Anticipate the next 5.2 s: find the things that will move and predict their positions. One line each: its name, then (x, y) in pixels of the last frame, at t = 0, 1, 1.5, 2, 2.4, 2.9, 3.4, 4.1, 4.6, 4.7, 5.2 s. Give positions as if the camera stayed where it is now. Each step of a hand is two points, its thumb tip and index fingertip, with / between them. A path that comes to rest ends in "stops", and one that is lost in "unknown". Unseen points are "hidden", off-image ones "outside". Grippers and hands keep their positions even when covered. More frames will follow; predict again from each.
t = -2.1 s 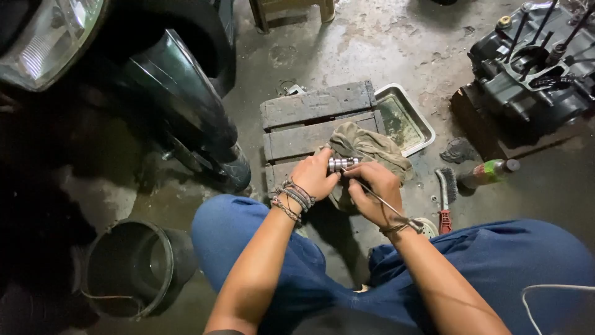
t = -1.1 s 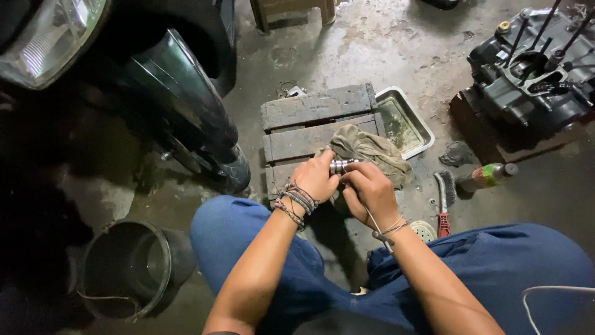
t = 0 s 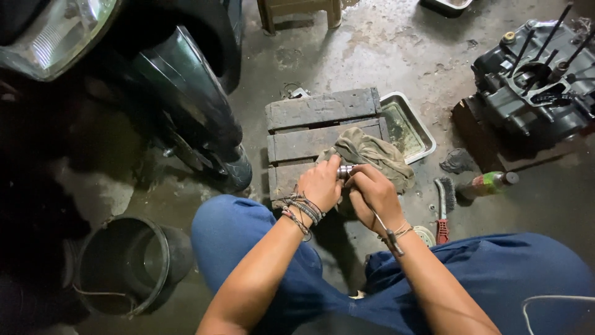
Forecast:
left hand: (337, 182)/(335, 165) (337, 167)/(336, 159) (332, 159)/(336, 161) (337, 162)/(333, 167) (339, 167)/(336, 167) (338, 175)/(336, 167) (340, 181)/(334, 170) (340, 183)/(338, 170) (336, 180)/(334, 170) (337, 180)/(335, 170) (338, 185)/(334, 171)

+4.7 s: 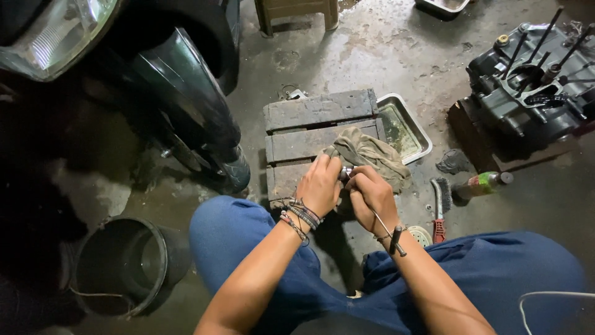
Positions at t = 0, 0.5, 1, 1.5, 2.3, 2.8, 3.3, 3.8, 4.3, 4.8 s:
thin T-handle wrench: (379, 220) (380, 221) (376, 225) (375, 227) (371, 234) (378, 232) (373, 229) stops
left hand: (337, 181)/(335, 171) (338, 185)/(335, 172) (342, 190)/(335, 177) (340, 189)/(334, 176) (340, 188)/(333, 176) (341, 189)/(336, 175) stops

